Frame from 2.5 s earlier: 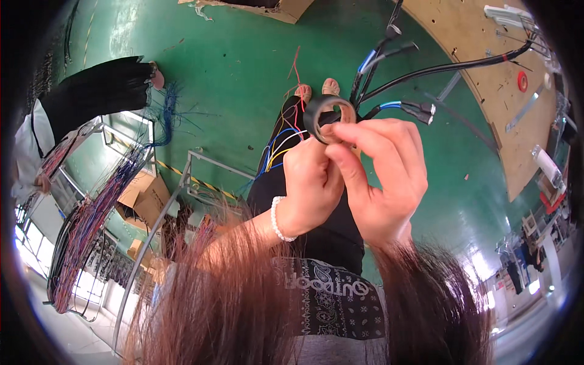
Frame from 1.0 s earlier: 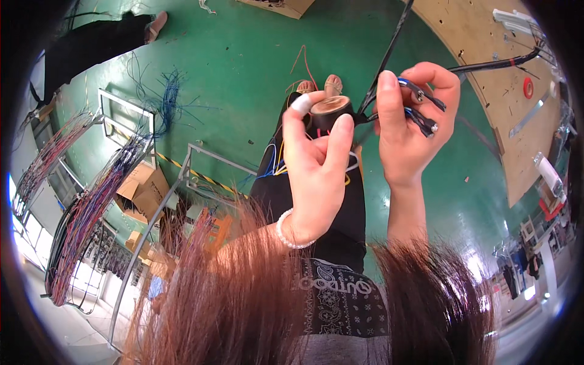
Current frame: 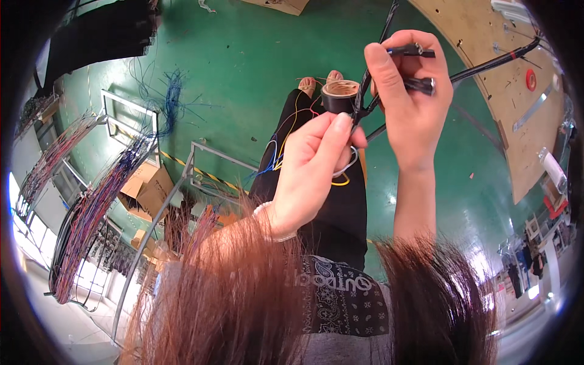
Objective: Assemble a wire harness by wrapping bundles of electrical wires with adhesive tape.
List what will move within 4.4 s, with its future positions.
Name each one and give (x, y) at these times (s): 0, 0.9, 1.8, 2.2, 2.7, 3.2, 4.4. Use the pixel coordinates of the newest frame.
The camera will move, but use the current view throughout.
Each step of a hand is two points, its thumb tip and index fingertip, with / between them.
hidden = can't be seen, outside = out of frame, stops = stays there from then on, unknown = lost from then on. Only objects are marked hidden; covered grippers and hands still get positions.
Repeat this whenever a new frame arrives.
black tape roll: (340, 96) (330, 93) (332, 87) (319, 90) (338, 138) (297, 98) (316, 103)
branched black wire harness: (359, 111) (346, 107) (344, 101) (335, 98) (341, 99) (328, 97) (339, 107)
left hand: (337, 113)/(361, 141) (337, 158)/(348, 128) (335, 114)/(346, 130) (321, 111)/(332, 139) (316, 130)/(318, 119) (318, 118)/(318, 136) (318, 115)/(324, 151)
right hand: (375, 45)/(391, 44) (370, 10)/(389, 31) (358, 16)/(385, 23) (361, 81)/(324, 74) (331, 153)/(337, 148) (367, 124)/(376, 105) (333, 118)/(335, 98)

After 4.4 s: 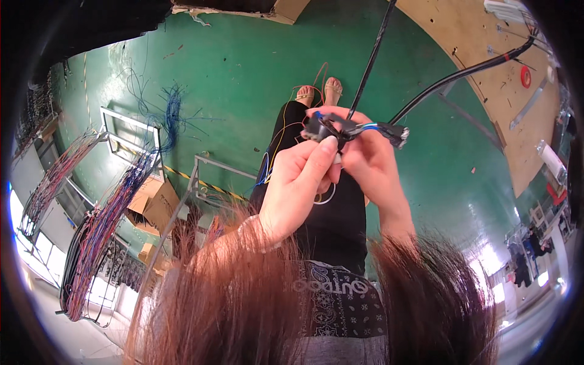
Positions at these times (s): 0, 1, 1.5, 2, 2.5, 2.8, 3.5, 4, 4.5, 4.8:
black tape roll: (323, 130) (320, 125) (316, 128) (315, 129) (332, 136) (323, 173) (331, 189) (340, 172) (331, 167) (310, 163)
left hand: (325, 142)/(332, 174) (337, 141)/(331, 162) (309, 132)/(336, 175) (324, 168)/(333, 176) (317, 177)/(329, 198) (326, 187)/(324, 191) (324, 192)/(315, 188) (328, 193)/(322, 186) stops
right hand: (339, 144)/(340, 123) (332, 104)/(340, 105) (344, 122)/(352, 95) (340, 88)/(333, 79) (353, 142)/(336, 137) (320, 195)/(335, 179) (340, 193)/(341, 186) (343, 184)/(334, 163) (342, 171)/(335, 158) (316, 187)/(319, 174)

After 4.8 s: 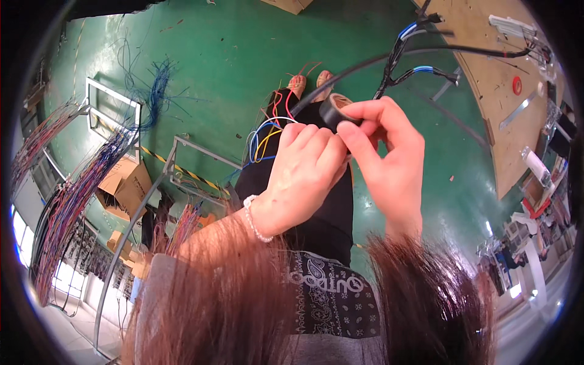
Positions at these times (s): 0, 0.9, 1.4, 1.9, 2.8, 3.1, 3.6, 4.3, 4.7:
black tape roll: (339, 112) (337, 126) (336, 130) (321, 109) (344, 127) (353, 131) (357, 137) (360, 158) (355, 164)
branched black wire harness: (381, 90) (383, 106) (380, 107) (350, 103) (361, 124) (372, 127) (372, 121) (375, 136) (368, 134)
left hand: (340, 159)/(340, 149) (348, 168)/(343, 159) (335, 163)/(331, 156) (332, 146)/(324, 134) (350, 158)/(342, 151) (351, 157)/(349, 146) (351, 153)/(361, 129) (354, 162)/(361, 141) (344, 158)/(347, 143)
right hand: (341, 139)/(347, 125) (347, 127)/(362, 109) (338, 155)/(346, 136) (320, 167)/(343, 110) (354, 158)/(356, 138) (358, 175)/(344, 161) (399, 138)/(405, 128) (375, 162)/(364, 134) (353, 178)/(346, 165)

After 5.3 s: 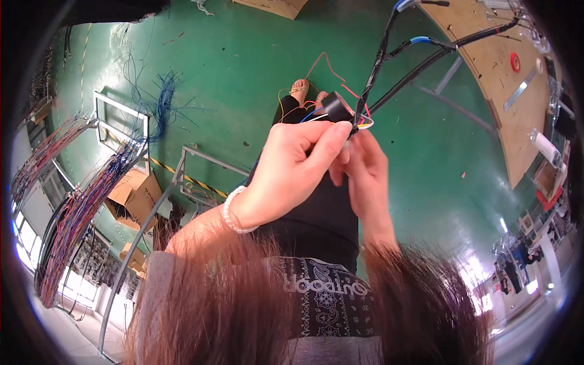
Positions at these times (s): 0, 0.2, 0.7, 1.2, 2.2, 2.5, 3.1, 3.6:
black tape roll: (336, 109) (330, 103) (315, 105) (337, 149) (357, 125) (366, 115) (371, 165) (349, 117)
branched black wire harness: (360, 109) (360, 104) (342, 103) (340, 108) (372, 117) (366, 119) (351, 122) (352, 119)
left hand: (344, 127)/(341, 158) (339, 122)/(334, 165) (324, 118)/(324, 165) (326, 132)/(319, 157) (352, 153)/(341, 153) (353, 149)/(335, 165) (343, 150)/(327, 152) (348, 151)/(331, 162)
right hand: (354, 137)/(339, 124) (337, 122)/(344, 89) (338, 133)/(325, 96) (328, 171)/(336, 146) (378, 102)/(385, 125) (365, 176)/(365, 146) (372, 182)/(355, 142) (375, 113)/(354, 88)

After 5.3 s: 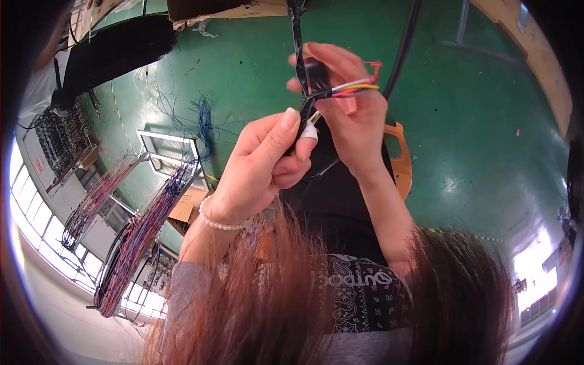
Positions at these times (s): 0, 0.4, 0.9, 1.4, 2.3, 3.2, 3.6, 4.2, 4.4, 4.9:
black tape roll: (315, 77) (291, 101) (299, 98) (312, 85) (313, 135) (311, 75) (317, 82) (283, 133) (296, 139) (296, 82)
branched black wire harness: (306, 100) (293, 100) (292, 101) (295, 101) (306, 98) (302, 99) (303, 103) (277, 100) (277, 103) (283, 89)
left hand: (281, 108)/(299, 154) (280, 113)/(288, 156) (281, 109)/(289, 83) (282, 117)/(292, 84) (296, 118)/(300, 104) (288, 122)/(285, 129) (285, 119)/(284, 137) (262, 130)/(246, 137) (265, 130)/(249, 136) (281, 132)/(264, 134)
right hand: (310, 93)/(309, 58) (303, 115)/(298, 95) (318, 133)/(307, 119) (364, 85)/(372, 81) (312, 162)/(308, 154) (323, 127)/(316, 120) (304, 105)/(318, 69) (288, 146)/(283, 137) (298, 159)/(288, 139) (280, 102)/(302, 79)

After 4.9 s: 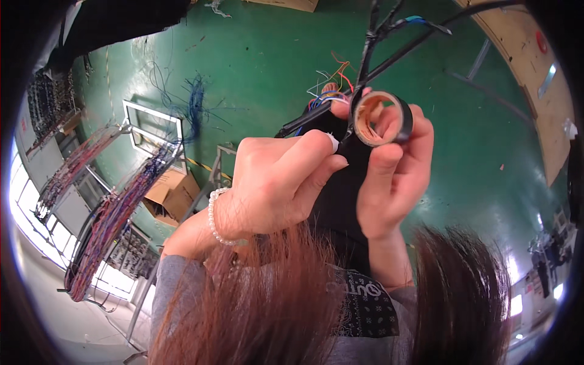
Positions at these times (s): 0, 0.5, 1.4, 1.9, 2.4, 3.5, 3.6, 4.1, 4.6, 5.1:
black tape roll: (382, 120) (346, 94) (392, 152) (376, 148) (385, 157) (372, 121) (360, 130) (365, 140) (408, 102) (356, 113)
branched black wire harness: (352, 114) (350, 120) (412, 136) (406, 145) (405, 142) (395, 128) (386, 131) (384, 146) (376, 137) (347, 138)
left hand: (337, 158)/(322, 157) (336, 156)/(316, 157) (383, 201)/(375, 200) (390, 196)/(379, 192) (376, 197)/(371, 192) (359, 201)/(359, 186) (354, 203)/(357, 184) (350, 186)/(348, 179) (350, 185)/(344, 173) (332, 175)/(322, 168)
right hand: (367, 138)/(382, 115) (370, 82)/(367, 95) (435, 138)/(392, 124) (400, 152)/(386, 119) (386, 160)/(404, 123) (396, 121)/(400, 91) (431, 179)/(420, 142) (379, 174)/(372, 132) (408, 113)/(397, 110) (371, 161)/(357, 90)

